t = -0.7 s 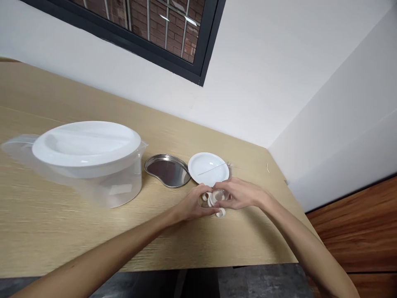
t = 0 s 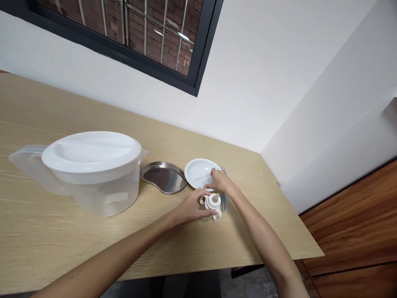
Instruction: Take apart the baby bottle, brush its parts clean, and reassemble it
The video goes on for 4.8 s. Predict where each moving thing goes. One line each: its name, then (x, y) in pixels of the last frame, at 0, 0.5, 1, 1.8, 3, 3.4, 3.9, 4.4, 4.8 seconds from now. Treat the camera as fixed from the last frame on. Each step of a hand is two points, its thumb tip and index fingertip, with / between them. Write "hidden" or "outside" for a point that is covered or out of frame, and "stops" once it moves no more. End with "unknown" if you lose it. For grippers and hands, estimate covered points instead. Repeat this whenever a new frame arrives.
baby bottle body with white handles: (210, 208) (210, 208) (210, 209) (211, 207) (212, 209) (212, 212) (207, 219) (211, 215) (211, 216)
white screw collar with nipple: (214, 200) (214, 201) (213, 202) (214, 200) (215, 204) (213, 205) (207, 214) (213, 209) (213, 208)
left hand: (215, 213)/(212, 199) (216, 213)/(212, 200) (216, 212)/(213, 201) (215, 213)/(212, 201) (217, 216)/(212, 206) (216, 217)/(214, 203) (215, 223)/(213, 212) (217, 215)/(216, 209) (216, 223)/(217, 197)
right hand: (204, 189)/(210, 176) (212, 180)/(217, 184) (212, 198)/(221, 198) (215, 195)/(219, 198) (216, 201)/(223, 205) (211, 202)/(221, 205) (207, 201)/(213, 212) (215, 194)/(219, 208) (205, 207)/(215, 202)

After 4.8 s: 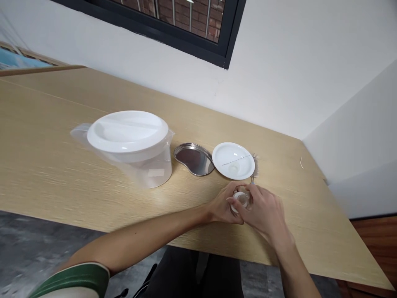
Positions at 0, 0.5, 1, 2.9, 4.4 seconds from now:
baby bottle body with white handles: (237, 207) (237, 203) (241, 209) (228, 209) (236, 208)
white screw collar with nipple: (240, 200) (238, 198) (246, 197) (242, 209) (249, 210)
left hand: (242, 216)/(245, 188) (246, 217)/(244, 185) (246, 208)/(245, 206) (246, 228)/(260, 204) (240, 217)/(252, 201)
right hand: (232, 198)/(243, 194) (231, 204)/(241, 196) (244, 197)/(249, 199) (235, 207)/(234, 188) (252, 212)/(249, 212)

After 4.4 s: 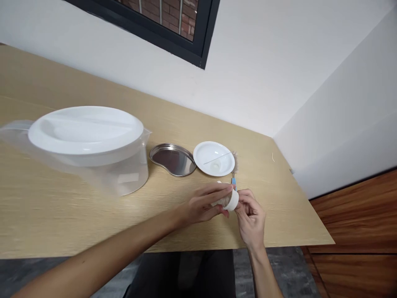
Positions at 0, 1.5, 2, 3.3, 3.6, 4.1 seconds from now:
baby bottle body with white handles: (220, 202) (224, 200) (221, 197) (221, 197) (221, 197) (221, 193)
white screw collar with nipple: (232, 199) (235, 195) (223, 172) (245, 167) (226, 163) (216, 163)
left hand: (224, 207)/(234, 190) (230, 205)/(234, 191) (212, 182)/(223, 178) (207, 160)/(208, 159) (214, 173)/(214, 174) (227, 208)/(228, 178)
right hand: (234, 202)/(232, 201) (233, 199)/(237, 182) (225, 180)/(226, 164) (246, 168)/(244, 164) (227, 158)/(228, 159) (224, 193)/(225, 188)

